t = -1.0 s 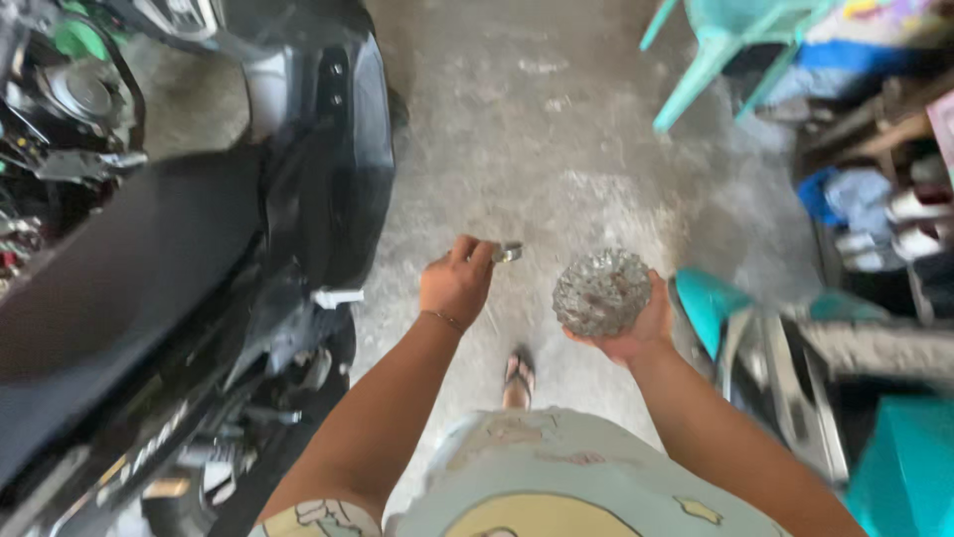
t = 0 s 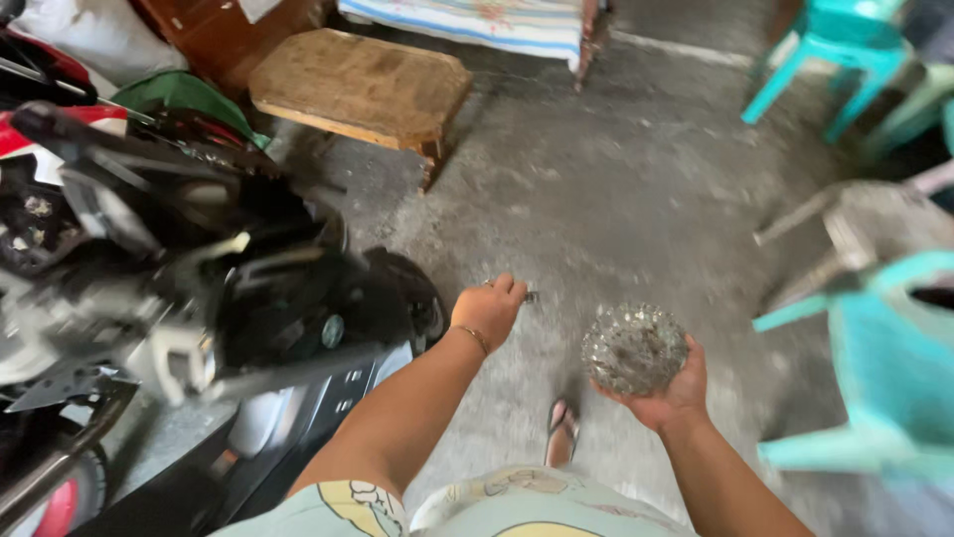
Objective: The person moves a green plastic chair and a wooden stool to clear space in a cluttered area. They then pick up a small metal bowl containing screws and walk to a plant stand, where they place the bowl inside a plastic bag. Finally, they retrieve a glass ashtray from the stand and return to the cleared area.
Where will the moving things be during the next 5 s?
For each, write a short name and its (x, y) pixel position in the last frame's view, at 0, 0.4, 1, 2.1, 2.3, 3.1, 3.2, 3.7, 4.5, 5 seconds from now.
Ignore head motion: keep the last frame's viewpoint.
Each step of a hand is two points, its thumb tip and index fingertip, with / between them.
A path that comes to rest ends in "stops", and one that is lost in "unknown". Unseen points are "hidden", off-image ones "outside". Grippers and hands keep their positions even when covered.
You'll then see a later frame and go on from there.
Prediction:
round cut-glass ashtray: (635, 349) (592, 139) (489, 23) (406, 4) (411, 14) outside outside outside (784, 140) (916, 352)
small metal bowl: (529, 295) (498, 156) (395, 48) (349, 37) (345, 48) (351, 50) (352, 52) (352, 52) hidden hidden
left hand: (506, 306)/(513, 295) (481, 177)/(486, 165) (386, 64)/(387, 53) (350, 48)/(349, 46) (350, 60)/(347, 57) (375, 59)/(371, 57) (390, 48)/(386, 47) (556, 9)/(555, 9) (780, 164)/(774, 166) (905, 344)/(888, 339)
right hand: (684, 334)/(633, 318) (625, 108)/(586, 122) outside/(484, 11) outside/(412, 2) outside/(421, 14) outside outside outside (796, 133)/(803, 160) (951, 365)/(928, 386)

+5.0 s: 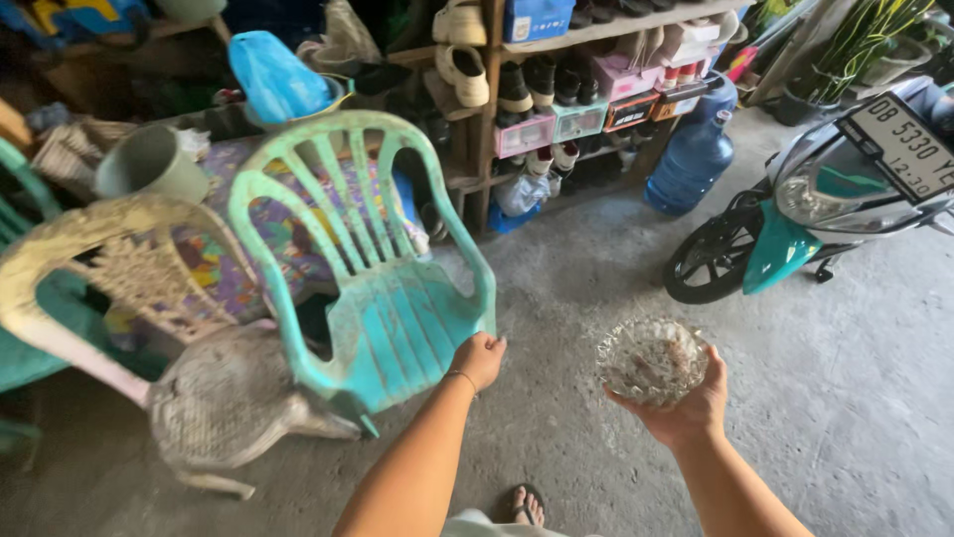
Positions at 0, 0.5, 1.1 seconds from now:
round cut-glass ashtray: (651, 361) (616, 174) (580, 96)
left hand: (504, 341)/(495, 351) (484, 194)/(478, 202) (448, 104)/(454, 114)
right hand: (709, 347)/(666, 341) (657, 151)/(625, 161) (603, 66)/(583, 85)

